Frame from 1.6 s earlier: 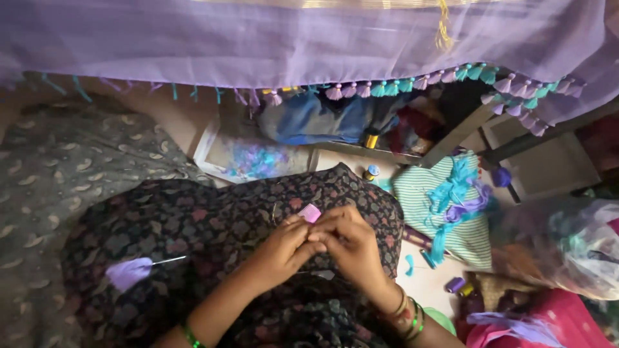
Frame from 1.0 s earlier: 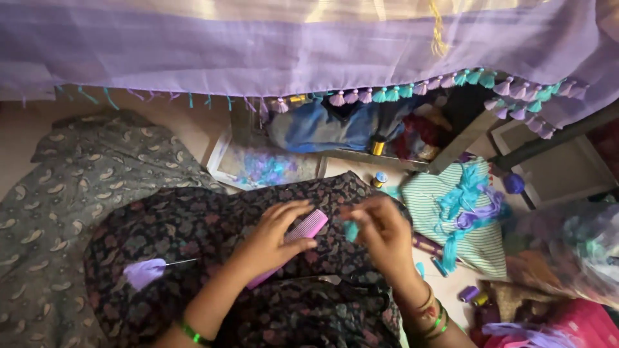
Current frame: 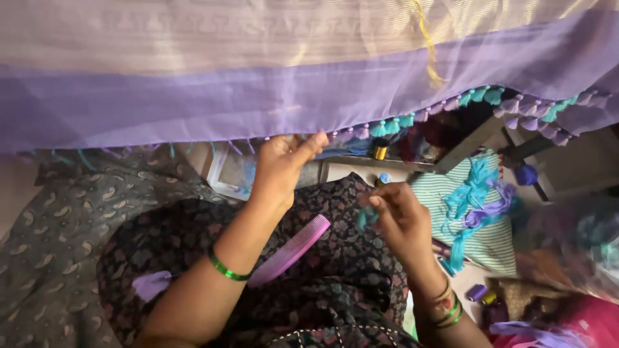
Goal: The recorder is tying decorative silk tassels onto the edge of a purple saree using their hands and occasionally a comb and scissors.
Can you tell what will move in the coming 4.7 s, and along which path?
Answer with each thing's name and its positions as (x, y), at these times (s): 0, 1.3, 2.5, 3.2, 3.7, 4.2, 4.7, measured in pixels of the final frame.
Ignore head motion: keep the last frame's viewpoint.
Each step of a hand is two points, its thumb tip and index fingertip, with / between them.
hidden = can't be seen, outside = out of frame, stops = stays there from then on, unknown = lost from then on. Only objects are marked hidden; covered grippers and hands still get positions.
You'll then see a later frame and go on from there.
turquoise silk tassel: (366, 217) hidden hidden (354, 164) (357, 162) (362, 176) (329, 174)
needle with turquoise loop: hidden hidden hidden (383, 144) (395, 148) hidden hidden
left hand: (322, 138)/(322, 144) (332, 183)/(333, 179) (349, 167)/(361, 168) (346, 167)/(353, 183) (340, 167)/(354, 180) (337, 183)/(339, 177) (325, 173)/(339, 175)
right hand: (376, 197)/(377, 192) (350, 174)/(349, 164) (372, 162)/(381, 163) (398, 127)/(411, 129) (414, 137)/(424, 138) (423, 162)/(420, 160) (336, 251)/(340, 214)

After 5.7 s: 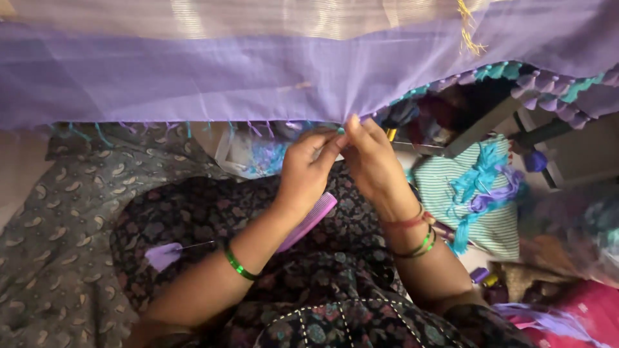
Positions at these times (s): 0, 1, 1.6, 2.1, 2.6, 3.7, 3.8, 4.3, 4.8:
pink comb: (308, 221) (290, 235) (353, 206) (396, 141) (384, 154) (431, 153) (421, 166) (299, 222) (299, 222)
turquoise silk tassel: (340, 131) (323, 132) (333, 137) (332, 137) (332, 137) (329, 140) (327, 146) (316, 126) hidden
left hand: (342, 143)/(345, 139) (332, 113)/(340, 120) (339, 117)/(346, 126) (343, 123)/(343, 131) (341, 117)/(342, 126) (326, 127)/(328, 127) (327, 127)/(333, 125) (319, 134)/(325, 135) (326, 141)/(314, 128)
right hand: (355, 123)/(346, 122) (303, 241)/(289, 232) (371, 201)/(360, 191) (400, 149)/(393, 138) (400, 145)/(390, 132) (390, 140)/(398, 145) (391, 154)/(396, 156) (336, 206)/(333, 196) (340, 124)/(328, 139)

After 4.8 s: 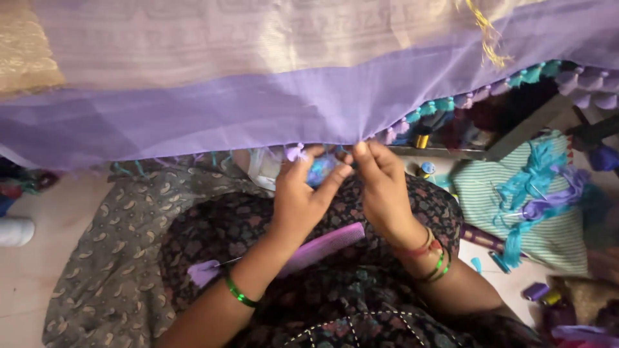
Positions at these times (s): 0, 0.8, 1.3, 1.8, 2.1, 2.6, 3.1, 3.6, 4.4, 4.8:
turquoise silk tassel: hidden hidden (369, 149) (360, 152) (359, 157) (351, 157) (355, 161) (359, 164) (353, 167) (359, 171)
gold tying thread: hidden hidden hidden hidden hidden hidden (368, 246) (360, 242) (352, 191) (370, 149)
left hand: (347, 165)/(334, 152) (359, 159)/(359, 155) (371, 153)/(378, 149) (358, 151)/(362, 149) (358, 154)/(361, 153) (339, 145)/(350, 147) (355, 161)/(367, 158) (353, 152)/(364, 156) (355, 153)/(359, 154) (364, 162)/(365, 162)
right hand: (360, 146)/(349, 160) (359, 136)/(354, 148) (372, 158)/(359, 160) (471, 90)/(475, 80) (426, 164)/(419, 161) (571, 207)/(569, 200) (347, 210)/(331, 161) (379, 227)/(383, 167) (359, 198)/(362, 187) (388, 140)/(383, 133)

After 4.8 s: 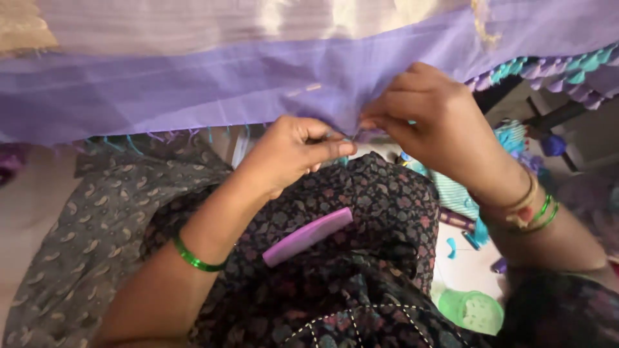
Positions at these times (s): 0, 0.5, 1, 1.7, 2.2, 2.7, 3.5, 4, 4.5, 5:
turquoise silk tassel: (344, 159) (340, 130) (320, 141) (333, 136) (335, 137) (336, 138) (326, 141) (341, 134) (338, 132) (337, 129)
left hand: (350, 149)/(350, 149) (340, 135)/(347, 133) (332, 136)/(330, 132) (334, 142)/(333, 133) (329, 132)/(325, 134) (330, 146)/(331, 137) (340, 142)/(336, 136) (341, 144)/(333, 138) (342, 146)/(335, 141) (336, 142)/(331, 140)
right hand: (375, 125)/(371, 117) (333, 119)/(327, 114) (331, 108)/(326, 94) (375, 157)/(362, 152) (334, 112)/(326, 106) (363, 139)/(350, 128) (340, 117)/(335, 108) (353, 130)/(347, 130) (347, 133)/(345, 134) (345, 130)/(347, 128)

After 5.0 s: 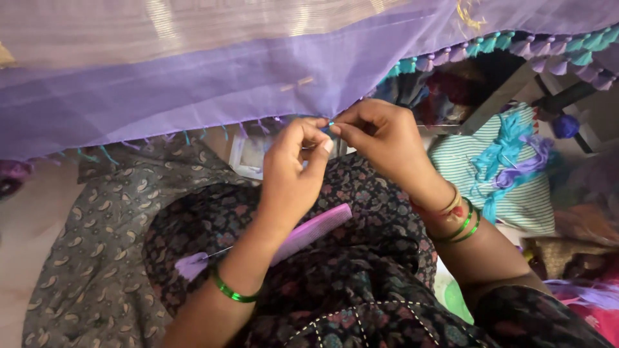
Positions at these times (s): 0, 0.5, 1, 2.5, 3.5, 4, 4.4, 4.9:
turquoise silk tassel: (329, 128) (319, 130) hidden (336, 152) (322, 132) hidden hidden hidden
left hand: (328, 142)/(323, 140) (328, 143)/(326, 137) (321, 138)/(320, 136) (318, 145)/(335, 119) (310, 130)/(304, 133) (326, 137)/(320, 135) (310, 135)/(310, 133) (324, 142)/(321, 138)
right hand: (337, 128)/(340, 125) (353, 140)/(342, 136) (333, 140)/(327, 126) (349, 145)/(347, 142) (358, 133)/(340, 126) (336, 131)/(328, 124) (327, 137)/(313, 128) (345, 138)/(332, 128)

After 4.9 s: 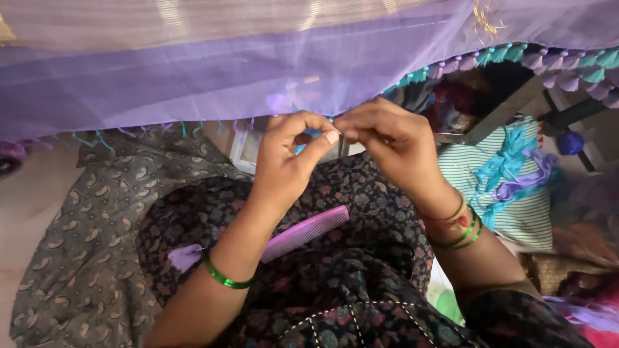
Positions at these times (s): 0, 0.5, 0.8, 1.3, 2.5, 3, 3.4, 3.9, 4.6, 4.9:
black-handled scissors: hidden hidden hidden hidden (407, 259) (399, 179) (392, 169) (428, 170) (437, 142) (417, 132)
turquoise silk tassel: hidden (332, 139) (332, 139) (332, 139) (332, 139) (331, 103) (330, 103) (340, 97) (322, 100) (319, 99)
gold tying thread: hidden (348, 129) (335, 127) (324, 126) hidden (320, 98) (320, 99) hidden hidden hidden
left hand: (334, 137)/(331, 133) (323, 142)/(320, 139) (316, 134)/(323, 120) (302, 127)/(300, 129) (328, 99)/(324, 99) (311, 101)/(309, 102) (310, 105)/(307, 108) (336, 84)/(335, 77) (333, 101)/(339, 104) (329, 105)/(336, 108)
right hand: (355, 135)/(343, 123) (361, 122)/(365, 120) (357, 130)/(365, 128) (344, 136)/(349, 135) (441, 274)/(429, 260) (427, 232)/(426, 225) (409, 214)/(420, 213) (437, 218)/(449, 206) (452, 198)/(475, 173) (436, 181)/(450, 150)

